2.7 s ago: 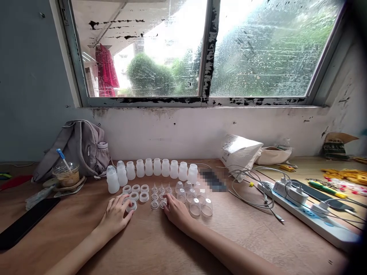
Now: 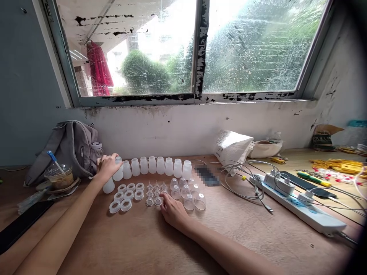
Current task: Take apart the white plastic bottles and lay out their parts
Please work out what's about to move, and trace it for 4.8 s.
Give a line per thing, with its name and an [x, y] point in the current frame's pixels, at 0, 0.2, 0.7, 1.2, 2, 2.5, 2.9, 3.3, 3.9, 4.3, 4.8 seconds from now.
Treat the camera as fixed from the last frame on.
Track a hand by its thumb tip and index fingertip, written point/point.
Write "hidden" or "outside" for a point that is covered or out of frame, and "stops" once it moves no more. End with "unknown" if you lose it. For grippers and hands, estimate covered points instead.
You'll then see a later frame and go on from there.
white plastic bottle: [118, 171] [130, 170] [159, 212] [159, 219] [149, 216] [155, 215] [158, 215] [156, 215] [159, 206] [151, 218] [144, 204]
white screw ring: hidden [130, 161] [161, 201] [165, 201] [162, 197] [164, 196] [165, 197] [164, 197] [163, 197] [163, 198] [147, 187]
clear bottle nipple: hidden hidden [161, 194] [167, 193] [166, 191] [167, 189] [167, 191] [167, 190] [165, 191] [166, 190] [149, 180]
clear dome cap: [118, 160] [131, 158] [161, 196] [167, 194] [165, 191] [166, 190] [167, 191] [166, 190] [164, 192] [165, 191] [173, 197]
left hand: [123, 162]/[119, 158] [134, 165]/[134, 156] [166, 213]/[161, 191] [167, 221]/[168, 206] [151, 212]/[166, 210] [162, 211]/[167, 204] [166, 216]/[167, 202] [165, 214]/[166, 203] [165, 215]/[164, 198] [156, 216]/[167, 209] [150, 196]/[156, 193]
right hand: [164, 205]/[160, 197] [164, 205]/[160, 197] [168, 196]/[163, 193] [168, 187]/[166, 188] [170, 185]/[165, 184] [169, 184]/[166, 184] [169, 185]/[166, 186] [170, 185]/[165, 183] [169, 188]/[165, 184] [172, 182]/[166, 181] [175, 197]/[173, 192]

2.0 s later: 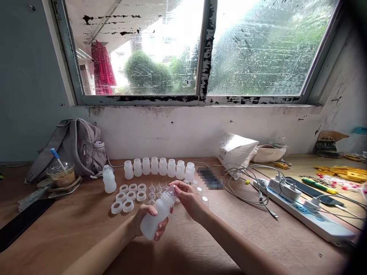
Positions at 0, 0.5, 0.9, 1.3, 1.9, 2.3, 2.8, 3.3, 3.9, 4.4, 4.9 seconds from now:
white plastic bottle: [155, 218] [161, 217] [162, 217] [161, 218] [164, 208] [157, 220] [149, 205] [156, 208] [160, 219] [153, 223] [159, 231]
white screw ring: [167, 199] [169, 198] [169, 199] [169, 198] [167, 199] [168, 200] [151, 188] [160, 191] [168, 205] [164, 200] [169, 207]
clear bottle nipple: [171, 192] [172, 191] [172, 192] [172, 192] [170, 193] [172, 192] [152, 181] [162, 184] [171, 200] [167, 193] [173, 199]
clear dome cap: [170, 193] [171, 192] [172, 193] [171, 192] [170, 194] [171, 193] [178, 200] [180, 207] stops
left hand: [155, 214]/[170, 212] [166, 214]/[171, 206] [169, 219]/[170, 204] [169, 217]/[170, 205] [169, 217]/[168, 200] [161, 218]/[171, 211] [153, 197]/[159, 195] [165, 208]/[163, 200] [170, 225]/[166, 218] [156, 214]/[166, 216] [163, 222]/[173, 224]
right hand: [175, 187]/[170, 186] [174, 185]/[170, 185] [174, 187]/[170, 187] [175, 187]/[170, 185] [173, 190]/[170, 186] [177, 184]/[171, 183] [179, 200]/[176, 194] [171, 199]/[171, 194] [165, 203]/[169, 205] [169, 203]/[165, 189] [175, 189]/[178, 196]

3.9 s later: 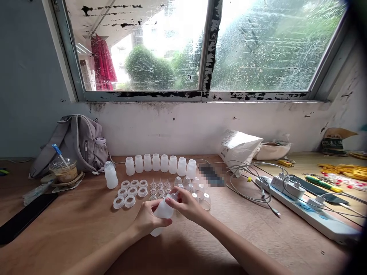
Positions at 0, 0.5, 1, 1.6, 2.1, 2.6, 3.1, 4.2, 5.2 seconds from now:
white plastic bottle: [162, 215] [155, 219] [160, 226] [164, 218] [163, 210] [141, 179] [122, 169] stops
white screw ring: [170, 202] [165, 196] [171, 203] [174, 185] [176, 185] [175, 186] [171, 198] [164, 223] [160, 208]
clear bottle nipple: [173, 196] [169, 189] [175, 196] [179, 181] [180, 181] [180, 182] [174, 194] [166, 217] [165, 206]
left hand: [171, 222]/[168, 215] [157, 211]/[168, 212] [165, 218]/[174, 220] [168, 221]/[170, 207] [163, 212]/[163, 196] [143, 173]/[142, 174] [125, 164]/[124, 165] [120, 167]/[120, 165] [163, 218]/[165, 201]
right hand: [167, 200]/[171, 201] [170, 200]/[167, 186] [177, 186]/[180, 193] [183, 179]/[180, 179] [183, 178]/[181, 178] [182, 179]/[180, 179] [173, 190]/[171, 192] [166, 214]/[163, 217] [170, 209]/[167, 205]

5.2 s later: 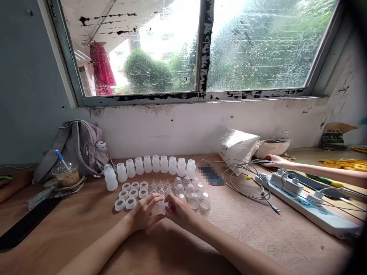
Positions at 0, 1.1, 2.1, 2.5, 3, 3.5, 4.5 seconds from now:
white screw ring: [160, 208] [146, 209] [141, 205] [140, 203] [141, 203] [140, 199] [140, 199]
clear bottle nipple: [165, 206] [169, 195] [170, 200] stops
left hand: [163, 217]/[165, 201] [147, 216]/[151, 209] unknown
right hand: [170, 208]/[167, 205] [171, 201]/[168, 195] [171, 199]/[170, 197] [170, 198]/[169, 192] [178, 197]/[169, 193] stops

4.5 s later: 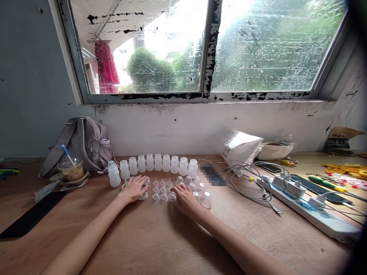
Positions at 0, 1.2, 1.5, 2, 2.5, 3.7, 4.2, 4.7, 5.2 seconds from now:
white plastic bottle: [114, 176] [146, 183] [165, 210] [169, 208] [164, 202] [164, 200] [168, 212] [163, 222] [160, 214]
white screw ring: [113, 168] [153, 180] [161, 187] [178, 204] [169, 195] [169, 193] [174, 203] [172, 203] [168, 198]
clear bottle nipple: [112, 163] [157, 177] [160, 180] [166, 185] [172, 191] [172, 189] [177, 200] [175, 197] [173, 192]
clear dome cap: [112, 164] [157, 178] [175, 203] [181, 201] [199, 174] [197, 180] stops
left hand: [149, 187]/[148, 178] [148, 188]/[146, 177] [169, 216]/[171, 200] [173, 218]/[174, 201] [169, 209]/[168, 198] [170, 207]/[168, 197] [174, 220]/[172, 209] [169, 225]/[175, 219] [167, 217]/[170, 211]
right hand: [179, 197]/[171, 193] [173, 192]/[171, 182] [172, 198]/[173, 201] [178, 196]/[180, 203] [202, 165]/[203, 165] [174, 188]/[175, 190] [168, 200]/[174, 202] [169, 205]/[169, 200] [174, 192]/[177, 196]

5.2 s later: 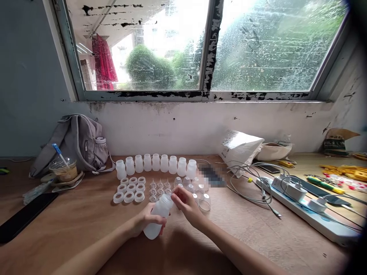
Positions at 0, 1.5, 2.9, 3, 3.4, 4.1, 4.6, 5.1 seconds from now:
white plastic bottle: [157, 219] [147, 209] [111, 175] stops
white screw ring: [166, 201] [169, 196] [162, 217] [160, 214] [157, 211] [134, 192] [111, 187] [109, 192]
clear bottle nipple: [171, 195] [174, 191] [164, 212] [164, 211] [163, 209] [162, 214] [155, 176] [153, 174]
left hand: [165, 222]/[168, 216] [153, 201]/[159, 197] [112, 173]/[106, 166] [123, 179]/[122, 172] [162, 223]/[164, 201] [139, 190]/[140, 188] [111, 192]/[112, 190] [112, 195]/[113, 194]
right hand: [172, 195]/[175, 199] [177, 191]/[174, 191] [162, 214]/[162, 210] [162, 212]/[162, 209] [165, 211]/[162, 209] [163, 218]/[159, 212] [155, 178]/[156, 175] [152, 178]/[153, 175]

